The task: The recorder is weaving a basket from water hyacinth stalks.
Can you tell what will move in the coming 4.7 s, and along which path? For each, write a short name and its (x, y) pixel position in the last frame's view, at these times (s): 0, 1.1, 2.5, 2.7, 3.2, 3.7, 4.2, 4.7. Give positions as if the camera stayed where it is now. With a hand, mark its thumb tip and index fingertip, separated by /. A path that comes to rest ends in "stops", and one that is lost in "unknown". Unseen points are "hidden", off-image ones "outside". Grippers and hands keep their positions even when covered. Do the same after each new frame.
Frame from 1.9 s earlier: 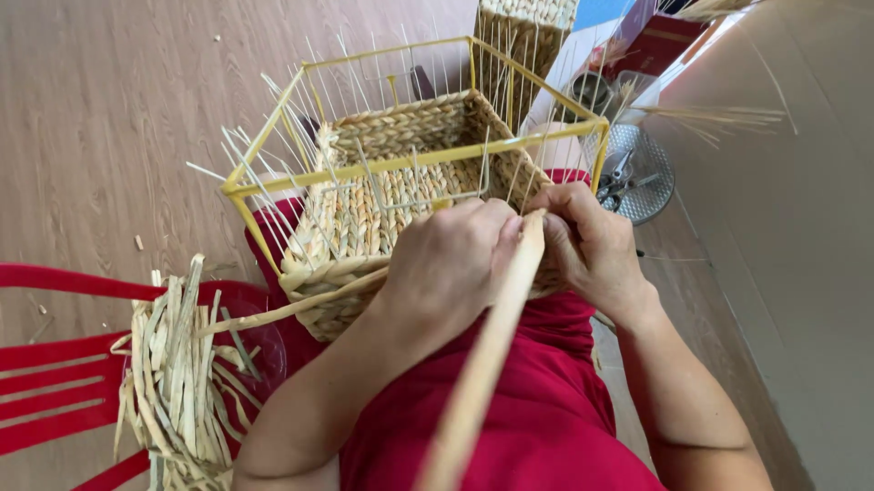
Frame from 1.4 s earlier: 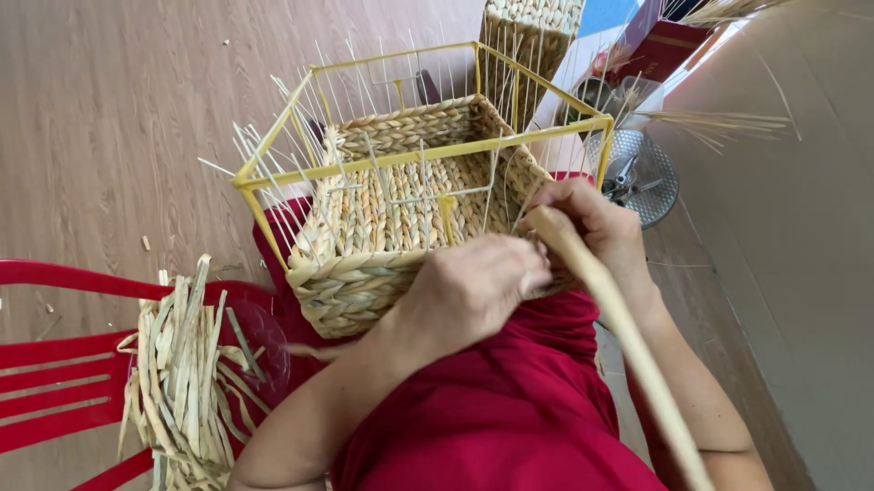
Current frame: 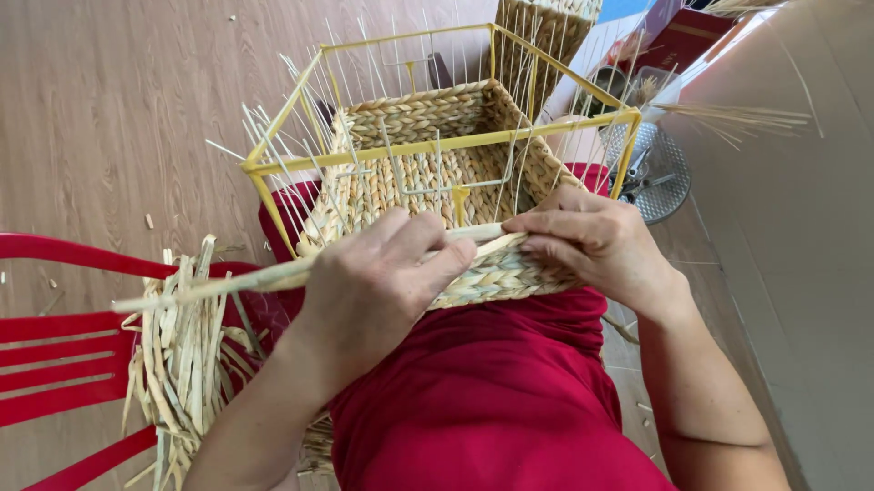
water hyacinth weaving stalk: (485, 251) (556, 350) (311, 297) (299, 348) (469, 274) (344, 381) (337, 268) (523, 124)
water hyacinth weaving stalk: (300, 270) (363, 325) (288, 169) (384, 165) (315, 275) (354, 282) (303, 287) (471, 267)
left hand: (452, 263)/(464, 252) (536, 275)/(546, 247) (507, 267)/(488, 244) (502, 220)/(498, 203) (447, 260)/(440, 230) (464, 298)/(469, 241) (475, 301)/(452, 274) (460, 243)/(460, 211)
right hand: (530, 248)/(516, 219) (532, 211)/(526, 204) (507, 224)/(512, 209) (517, 221)/(521, 210) (499, 231)/(488, 218) (541, 216)/(532, 209) (488, 233)/(494, 216) (498, 218)/(494, 201)

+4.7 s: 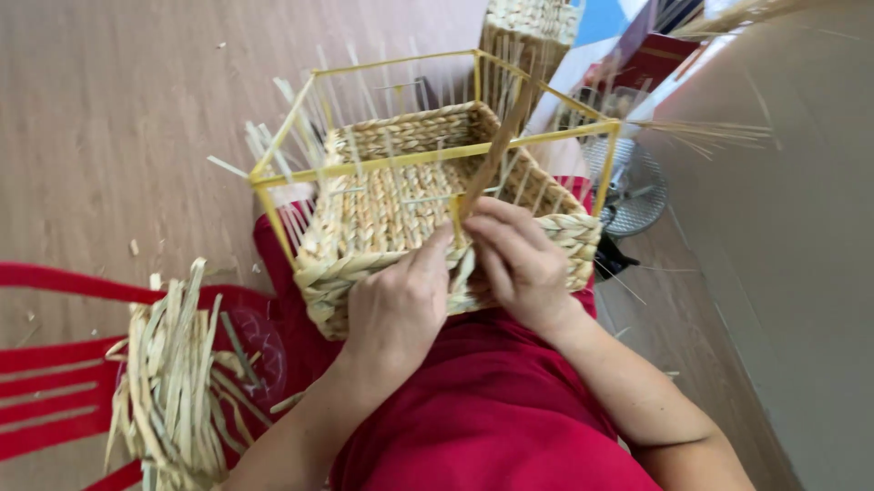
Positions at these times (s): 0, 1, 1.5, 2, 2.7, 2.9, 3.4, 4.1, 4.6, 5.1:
water hyacinth weaving stalk: (503, 143) (443, 239) (407, 235) (310, 300) (298, 334) (395, 270) (415, 277) (442, 287) (306, 233) (354, 241)
water hyacinth weaving stalk: (457, 280) (414, 339) (414, 340) (414, 340) (417, 300) (389, 286) (494, 180) (322, 286) (373, 275) (327, 346)
left hand: (447, 256)/(446, 226) (404, 254)/(414, 259) (384, 271)/(367, 267) (249, 315)/(262, 321) (425, 315)/(428, 277) (384, 304)/(381, 275) (455, 259)/(457, 229) (416, 298)/(415, 252) (393, 300)/(365, 281) (443, 286)/(434, 277)
right hand: (482, 232)/(478, 215) (483, 243)/(467, 224) (585, 235)/(587, 221) (598, 202)/(592, 177) (546, 259)/(536, 228) (455, 278)/(449, 243) (480, 246)/(483, 233) (475, 240)/(466, 225) (438, 259)/(442, 243) (449, 247)/(449, 238)

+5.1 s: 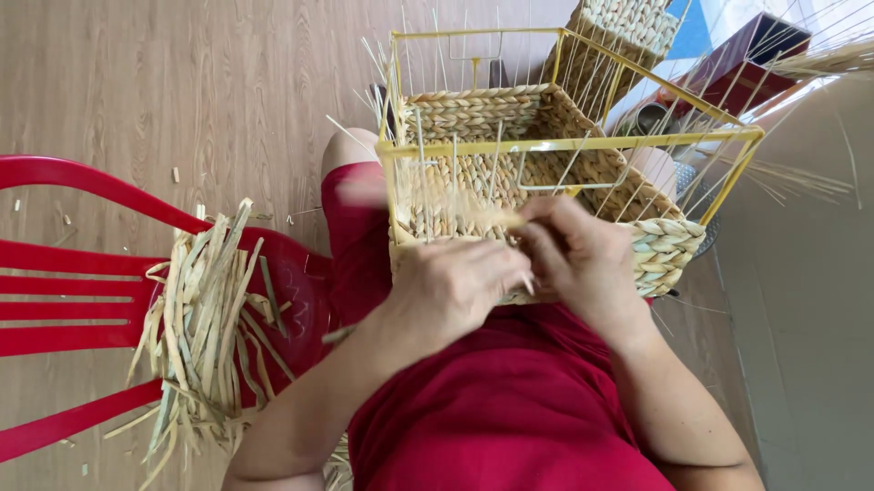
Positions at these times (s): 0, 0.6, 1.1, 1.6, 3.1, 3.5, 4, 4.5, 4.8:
woven basket with yellow wire frame: (546, 170) (533, 169) (534, 165) (539, 172) (532, 177) stops
water hyacinth weaving stalk: (430, 202) (373, 244) (365, 228) (362, 260) (471, 196) (360, 255) (421, 251) (424, 255) (426, 257)
water hyacinth weaving stalk: (396, 300) (479, 255) (389, 207) (479, 214) (327, 263) (317, 320) (420, 270) (384, 252) (409, 202)
left hand: (522, 262)/(515, 251) (476, 293)/(472, 222) (475, 287)/(450, 253) (492, 267)/(489, 252) (454, 234)/(449, 212) (447, 285)/(447, 256) (402, 273)/(392, 241) (376, 268)/(378, 242) (408, 247)/(403, 218)
right hand: (526, 225)/(529, 216) (519, 226)/(525, 207) (479, 236)/(486, 219) (496, 229)/(494, 216) (475, 231)/(477, 222) (458, 243)/(450, 230) (456, 236)/(463, 224) (430, 256)/(430, 232) (445, 233)/(450, 225)

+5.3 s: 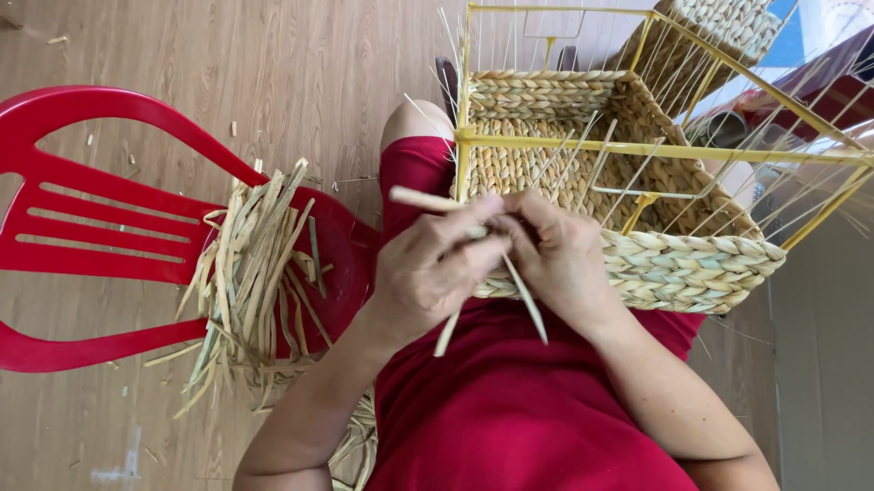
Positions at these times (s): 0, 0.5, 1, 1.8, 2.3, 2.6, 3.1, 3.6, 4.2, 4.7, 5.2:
woven basket with yellow wire frame: (621, 166) (616, 170) (610, 169) (567, 165) (548, 155) (547, 148) (568, 149) (584, 156) (585, 155) (591, 155) (592, 163)
water hyacinth weaving stalk: (453, 325) (480, 254) (444, 207) (428, 206) (419, 193) (419, 193) (419, 193) (422, 200) (427, 174) (427, 172) (440, 202)
water hyacinth weaving stalk: (434, 202) (408, 234) (425, 246) (436, 241) (433, 240) (433, 240) (433, 240) (433, 240) (433, 240) (433, 240) (448, 220)
long twisted water hyacinth stalk: hidden hidden hidden hidden (248, 204) (240, 196) (434, 299) (360, 220) (331, 243) (319, 233) (395, 206)
left hand: (502, 260)/(503, 244) (464, 254)/(446, 215) (409, 233)/(425, 199) (391, 197)/(406, 190) (276, 209)/(259, 207) (258, 203)/(255, 203) (397, 297)/(388, 275) (394, 233)/(385, 210) (452, 207)/(452, 192) (457, 229)/(443, 203) (452, 211)/(452, 200)
right hand: (505, 219)/(505, 207) (510, 217)/(513, 204) (483, 227)/(485, 214) (524, 224)/(503, 201) (605, 230)/(594, 216) (599, 227)/(589, 218) (500, 321)/(503, 278) (492, 214)/(496, 197) (482, 202)/(489, 183) (490, 216)/(486, 192) (479, 221)/(477, 182)

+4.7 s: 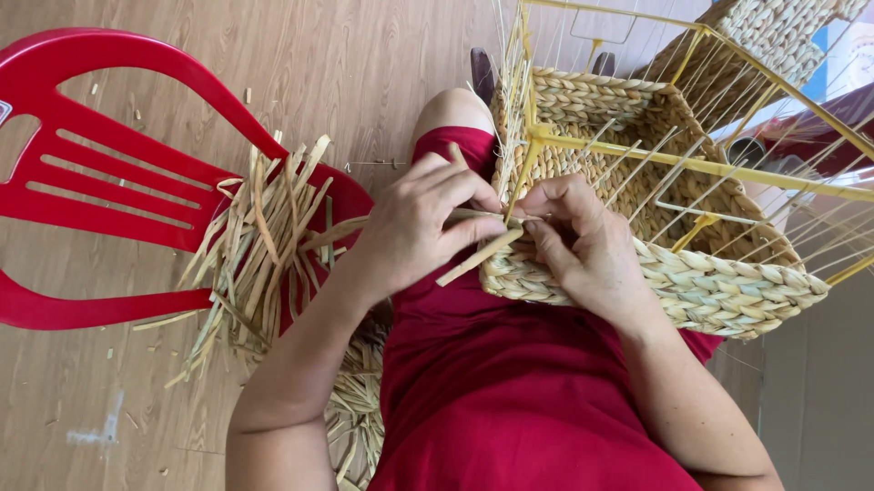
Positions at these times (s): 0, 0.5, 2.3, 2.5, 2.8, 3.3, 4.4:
woven basket with yellow wire frame: (653, 177) (651, 186) (585, 140) (590, 154) (641, 130) (611, 142) (606, 145)
water hyacinth weaving stalk: (467, 170) (472, 202) hidden hidden hidden hidden hidden
water hyacinth weaving stalk: (478, 256) (485, 223) hidden hidden (772, 213) (732, 225) (712, 235)
long twisted water hyacinth stalk: (362, 226) (435, 204) (634, 306) stops
left hand: (504, 237)/(491, 208) (492, 216)/(492, 204) unknown
right hand: (532, 225)/(533, 201) (522, 230)/(526, 189) (768, 231)/(764, 207) (769, 222)/(767, 196) (820, 198)/(871, 171) (799, 208)/(818, 200) (790, 214)/(799, 214)

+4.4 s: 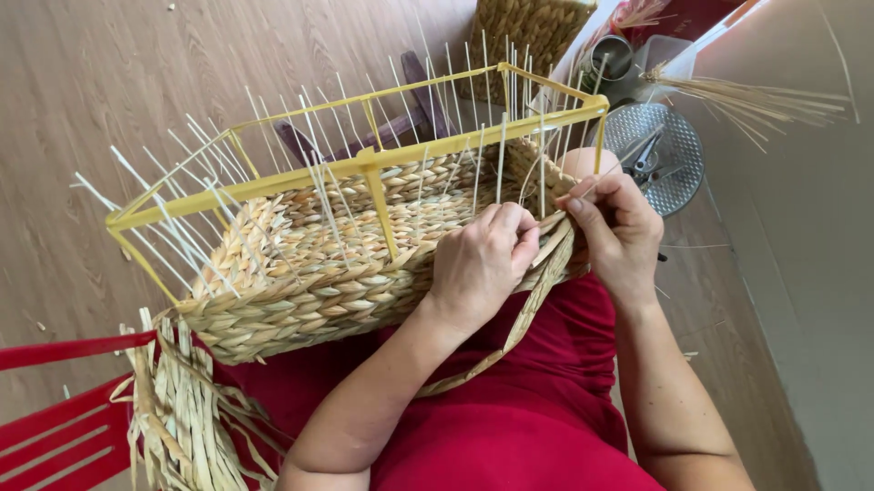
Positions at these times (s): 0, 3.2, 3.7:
flat tan water hyacinth stalk: hidden (111, 441) (358, 384)
left hand: (531, 229)/(523, 229) outside (392, 473)/(394, 460)

